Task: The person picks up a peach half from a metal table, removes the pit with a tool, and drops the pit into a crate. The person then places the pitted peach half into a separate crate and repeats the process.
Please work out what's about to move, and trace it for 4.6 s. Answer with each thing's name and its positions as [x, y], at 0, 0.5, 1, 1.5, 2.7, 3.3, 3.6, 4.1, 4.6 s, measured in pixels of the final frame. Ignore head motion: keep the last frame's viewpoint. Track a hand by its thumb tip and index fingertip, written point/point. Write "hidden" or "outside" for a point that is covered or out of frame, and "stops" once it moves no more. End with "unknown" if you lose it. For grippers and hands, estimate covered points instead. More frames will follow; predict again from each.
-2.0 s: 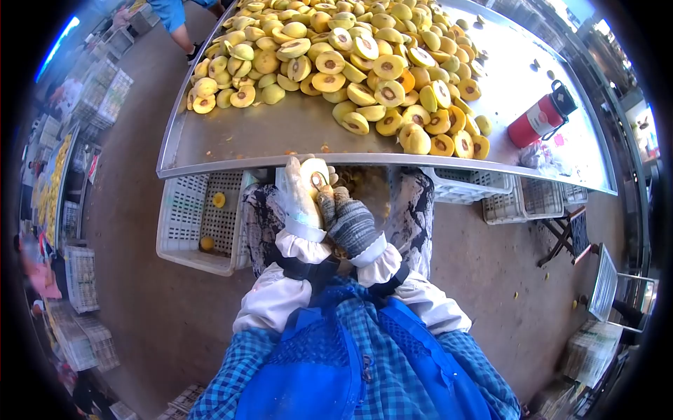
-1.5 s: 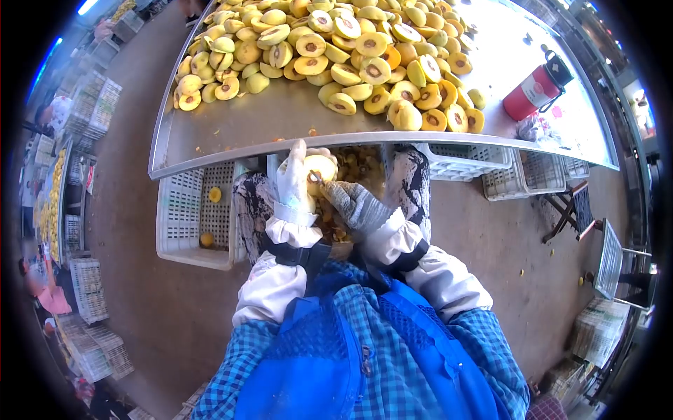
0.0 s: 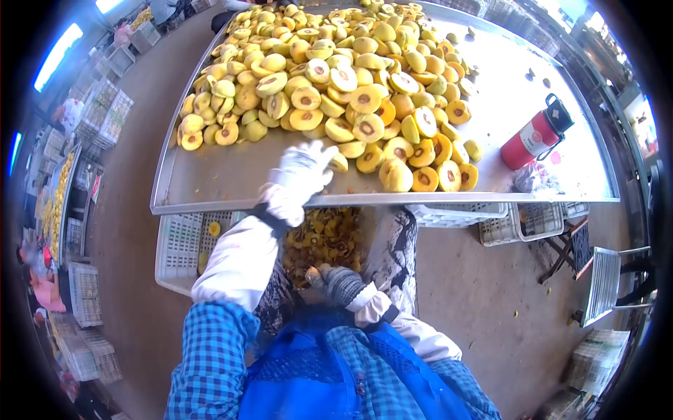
metal loop pitting tool: [310, 273] [320, 225] [294, 221] [296, 238] hidden hidden [313, 231] [309, 229] hidden
yellow peach half: [336, 162] [288, 174] [295, 207] [300, 216] hidden hidden [219, 262] stops
yellow peach half: [395, 174] [395, 174] [395, 174] [395, 174] [389, 183] [286, 187] [301, 213] [304, 222] [311, 232]
left hand: [328, 170]/[330, 147] [266, 162]/[292, 163] [260, 201]/[285, 199] [263, 209]/[295, 212] [386, 190]/[415, 179] [272, 176]/[299, 178] [268, 200]/[297, 194] [273, 215]/[295, 205] [299, 223]/[316, 220]
right hand: [309, 273]/[321, 275] [326, 241]/[330, 242] [297, 240]/[307, 233] [301, 258]/[298, 248] [354, 222]/[345, 227] [340, 254]/[337, 248] [320, 256]/[319, 245] [318, 250]/[317, 241] [331, 243]/[330, 239]

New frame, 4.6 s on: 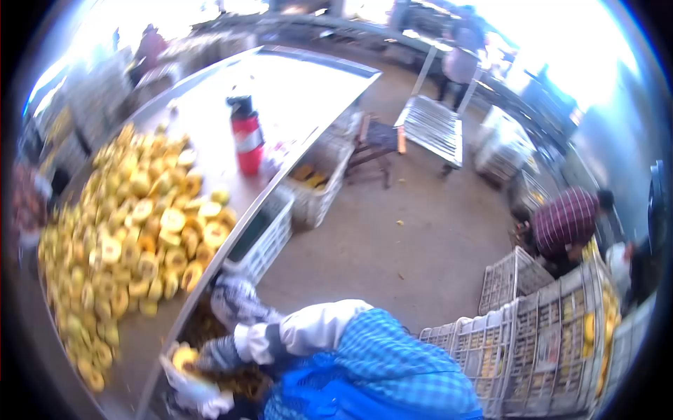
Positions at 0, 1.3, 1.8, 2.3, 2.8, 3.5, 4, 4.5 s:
metal loop pitting tool: hidden hidden hidden [221, 374] hidden hidden [183, 367] [189, 370]
yellow peach half: [185, 359] [200, 348] [188, 363] [179, 398] outside stops
yellow peach half: [138, 285] [138, 285] [138, 285] [138, 285] [131, 289] [172, 382] [176, 372] [182, 372]
left hand: [167, 360]/[176, 349] [217, 341]/[219, 335] [152, 364]/[162, 350] [126, 399]/[112, 398] [136, 302]/[127, 293] [156, 380]/[160, 369] [161, 384]/[164, 362] [161, 380]/[169, 363]
right hand: [203, 352]/[202, 351] [232, 342]/[232, 339] [218, 368]/[227, 372] [225, 375]/[232, 379] [217, 350]/[213, 345] [169, 367]/[152, 362] [198, 374]/[194, 367] [209, 382]/[202, 375]

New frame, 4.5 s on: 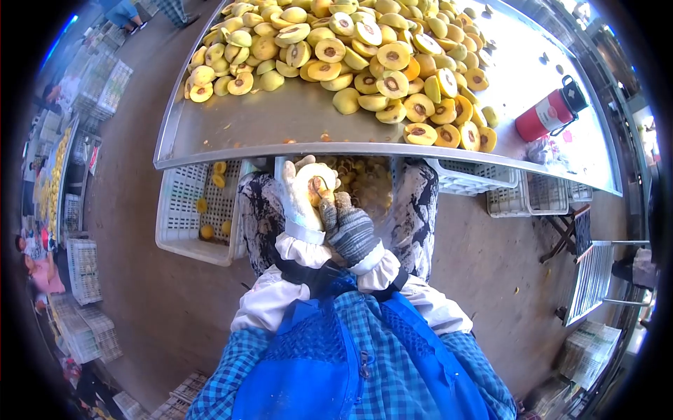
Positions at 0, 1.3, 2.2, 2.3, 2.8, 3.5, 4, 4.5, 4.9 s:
metal loop pitting tool: [320, 186] [330, 201] [325, 203] [325, 203] [321, 163] [322, 177] [329, 190] [325, 184] [327, 193]
yellow peach half: [317, 183] [330, 185] [248, 190] [240, 191] [208, 194] stops
greenish-yellow peach half: [346, 101] [346, 101] [345, 112] [332, 108] [305, 153] [321, 172] [329, 185] [314, 182] [326, 188]
left hand: [285, 164]/[313, 162] [305, 160]/[336, 170] [354, 117]/[344, 86] [342, 110]/[326, 92] [278, 132]/[313, 131] [299, 155]/[319, 155] [323, 159]/[340, 172] [290, 163]/[317, 160] [304, 167]/[330, 170]
right hand: [324, 215]/[323, 202] [342, 227]/[336, 237] [331, 209]/[323, 219] [330, 208]/[321, 213] [329, 187]/[332, 182] [324, 196]/[328, 189] [336, 206]/[350, 199] [333, 195]/[346, 194] [333, 203]/[344, 195]

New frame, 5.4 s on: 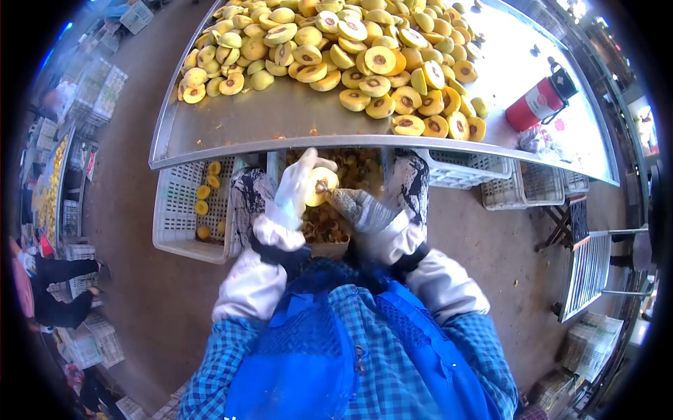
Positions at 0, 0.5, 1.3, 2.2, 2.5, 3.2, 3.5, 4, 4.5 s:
metal loop pitting tool: [324, 189] [310, 198] [326, 195] [304, 163] [308, 169] [309, 174] [312, 177] [310, 173] [316, 181]
greenish-yellow peach half: [320, 186] [316, 188] hidden [212, 178] stops
yellow peach half: [307, 55] [307, 55] [301, 60] [303, 161] [305, 165] [305, 168] [308, 172] [306, 168] [313, 177]
left hand: [310, 152]/[332, 169] [291, 163]/[317, 168] [305, 58]/[313, 49] [272, 145]/[301, 143] [269, 150]/[300, 146] [272, 154]/[300, 151] [275, 151]/[303, 153] [273, 147]/[303, 154] [295, 136]/[318, 161]
right hand: [332, 196]/[323, 205] [326, 213]/[328, 234] [329, 198]/[322, 208] [306, 180]/[323, 178] [311, 186]/[325, 183] [312, 187]/[323, 186] [315, 194]/[331, 188] [314, 184]/[330, 185] [324, 194]/[336, 190]

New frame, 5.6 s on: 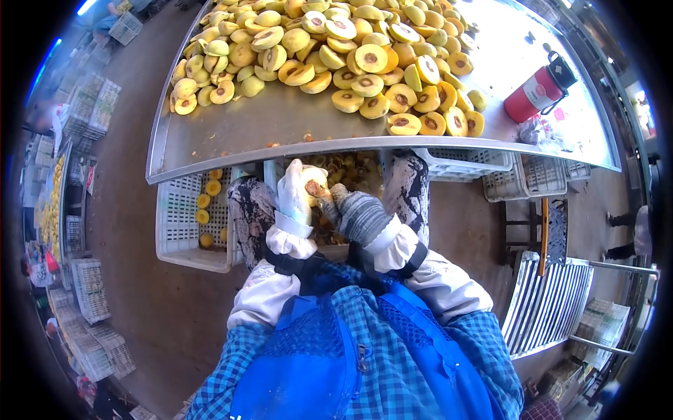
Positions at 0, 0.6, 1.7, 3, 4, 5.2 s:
metal loop pitting tool: [318, 191] [310, 190] [321, 203] [308, 183] [312, 189] [318, 215]
yellow peach half: [300, 76] [300, 76] [304, 71] [303, 185] [309, 177] [193, 198]
left hand: [295, 161]/[317, 169] [301, 158]/[312, 164] [311, 82]/[307, 58] [276, 169]/[300, 160] [287, 157]/[309, 161] [200, 183]/[195, 182]
right hand: [321, 201]/[335, 201] [311, 196]/[309, 214] [325, 217]/[320, 218] [310, 199]/[322, 197] [313, 202]/[328, 199] [317, 216]/[324, 226]

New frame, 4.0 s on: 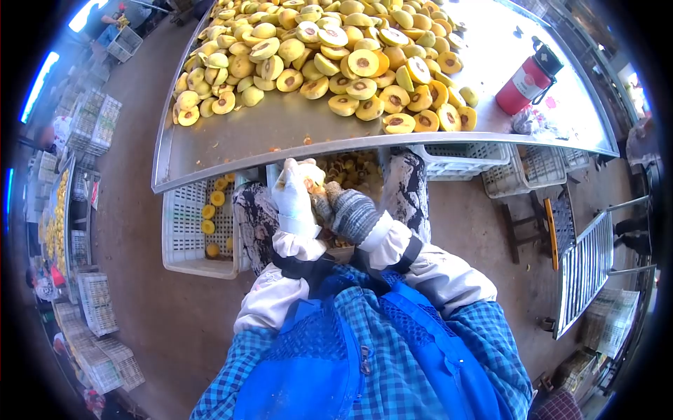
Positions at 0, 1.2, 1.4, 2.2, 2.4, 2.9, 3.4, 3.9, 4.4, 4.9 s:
metal loop pitting tool: [313, 188] [321, 217] [318, 221] [319, 203] [319, 197] [320, 178] [322, 184] [324, 182] [326, 183] [326, 193]
yellow peach half: [310, 176] [199, 202] hidden hidden hidden hidden hidden hidden hidden hidden
yellow peach half: [361, 88] [361, 88] [361, 88] [343, 143] [331, 153] [304, 174] [314, 180] [315, 179] [319, 181] [323, 184]
left hand: [289, 158]/[310, 162] [205, 188]/[201, 187] [270, 121]/[255, 101] [349, 178]/[333, 140] [350, 174]/[346, 146] [278, 160]/[304, 153] [298, 163]/[313, 158] [292, 166]/[309, 156] [298, 168]/[314, 157] [304, 165]/[331, 162]
right hand: [315, 201]/[329, 197] [321, 218]/[328, 228] [313, 222]/[319, 230] [349, 156]/[339, 138] [332, 175]/[328, 153] [334, 203]/[329, 189] [328, 206]/[327, 197] [327, 210]/[328, 195] [328, 206]/[325, 196] [333, 196]/[323, 214]

